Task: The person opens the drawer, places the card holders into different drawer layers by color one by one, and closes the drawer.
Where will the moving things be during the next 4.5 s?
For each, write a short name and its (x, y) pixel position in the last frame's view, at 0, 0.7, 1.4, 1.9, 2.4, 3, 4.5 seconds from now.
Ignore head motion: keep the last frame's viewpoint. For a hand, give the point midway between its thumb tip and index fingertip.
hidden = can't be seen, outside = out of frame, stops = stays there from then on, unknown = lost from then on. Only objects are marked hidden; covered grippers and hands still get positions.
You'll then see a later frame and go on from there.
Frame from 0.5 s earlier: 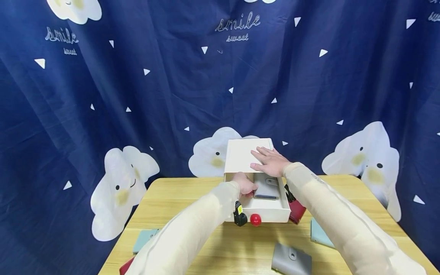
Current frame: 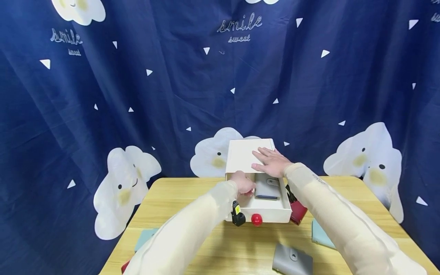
left hand: (254, 190) (249, 187) (250, 197) (253, 215) (274, 262) (279, 259) (291, 263)

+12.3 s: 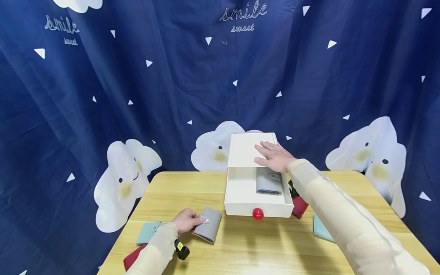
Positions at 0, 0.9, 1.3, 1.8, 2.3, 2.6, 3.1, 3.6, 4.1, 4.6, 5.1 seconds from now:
gray card holder: (208, 225) (207, 222) (206, 216) (203, 210) (204, 205) (202, 201) (202, 196) (209, 191) (221, 184) (233, 179) (240, 182)
left hand: (202, 224) (201, 220) (200, 215) (196, 209) (196, 205) (195, 203) (194, 197) (201, 192) (212, 185) (223, 180) (232, 181)

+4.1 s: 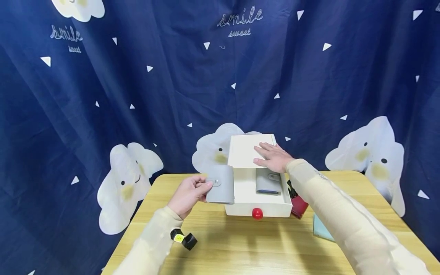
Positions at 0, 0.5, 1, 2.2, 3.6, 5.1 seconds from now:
gray card holder: (220, 184) (232, 179) (239, 182) (243, 185) (244, 187) (238, 186)
left hand: (211, 185) (222, 180) (230, 181) (238, 186) (235, 183) (239, 186)

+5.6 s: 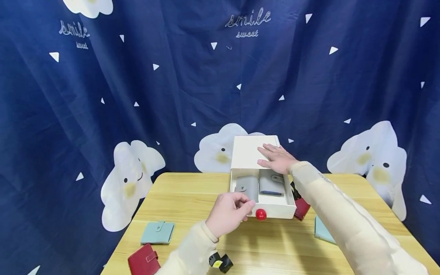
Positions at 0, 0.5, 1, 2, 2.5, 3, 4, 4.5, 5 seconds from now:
white drawer with red knob: (262, 200) (262, 200) (262, 200) (261, 199) (261, 195) (260, 189) (261, 182) (260, 179) (260, 177)
left hand: (253, 207) (259, 225) (263, 229) (264, 218) (264, 214) (264, 205) (264, 194) (263, 187) (262, 183)

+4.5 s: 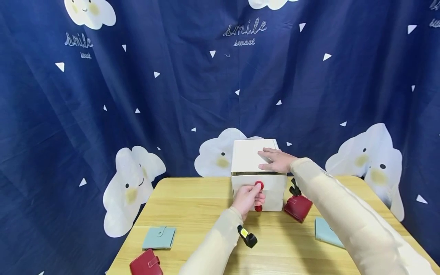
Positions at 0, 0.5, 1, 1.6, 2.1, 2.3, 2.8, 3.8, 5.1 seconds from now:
white drawer with red knob: (269, 196) (269, 196) (269, 196) (269, 196) (269, 196) (269, 196) (261, 189) (259, 190) (262, 194)
left hand: (262, 189) (262, 186) (261, 184) (261, 188) (257, 200) (257, 201) (260, 200) (262, 199) (264, 211)

